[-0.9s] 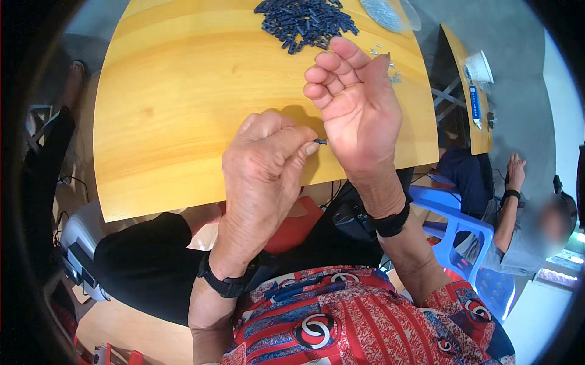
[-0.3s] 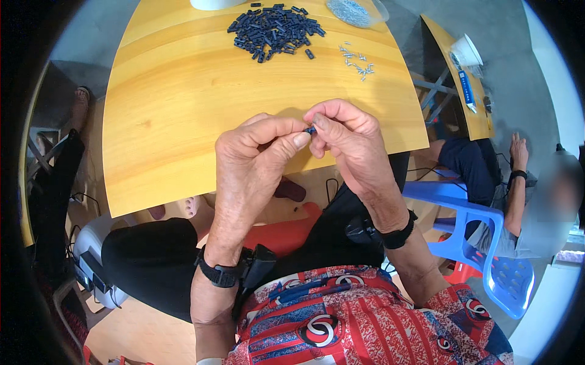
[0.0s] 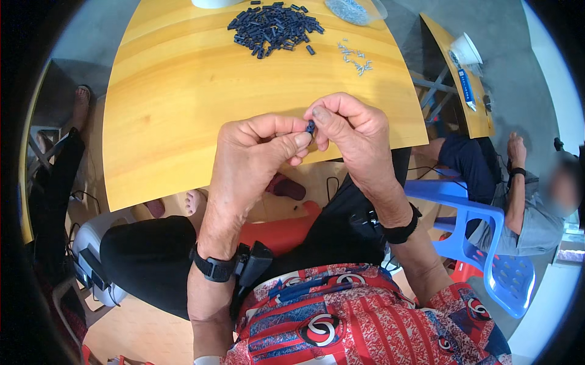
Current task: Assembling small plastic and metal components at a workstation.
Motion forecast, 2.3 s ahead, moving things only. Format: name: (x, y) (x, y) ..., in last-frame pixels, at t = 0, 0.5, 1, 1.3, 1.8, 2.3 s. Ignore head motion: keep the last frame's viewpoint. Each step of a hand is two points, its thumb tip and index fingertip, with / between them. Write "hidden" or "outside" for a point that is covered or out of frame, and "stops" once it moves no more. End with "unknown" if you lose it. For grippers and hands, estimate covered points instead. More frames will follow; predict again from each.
small dark blue plastic connector: (310, 128) (305, 129) (307, 129) (310, 130) (315, 132) (329, 130)
left hand: (304, 138)/(306, 130) (296, 137)/(299, 130) (303, 138)/(311, 139) (306, 135)/(315, 137) (309, 138)/(320, 142) (324, 138)/(331, 139)
right hand: (315, 113)/(307, 117) (309, 161)/(306, 121) (313, 151)/(311, 128) (314, 147)/(310, 124) (322, 156)/(315, 133) (330, 152)/(340, 131)

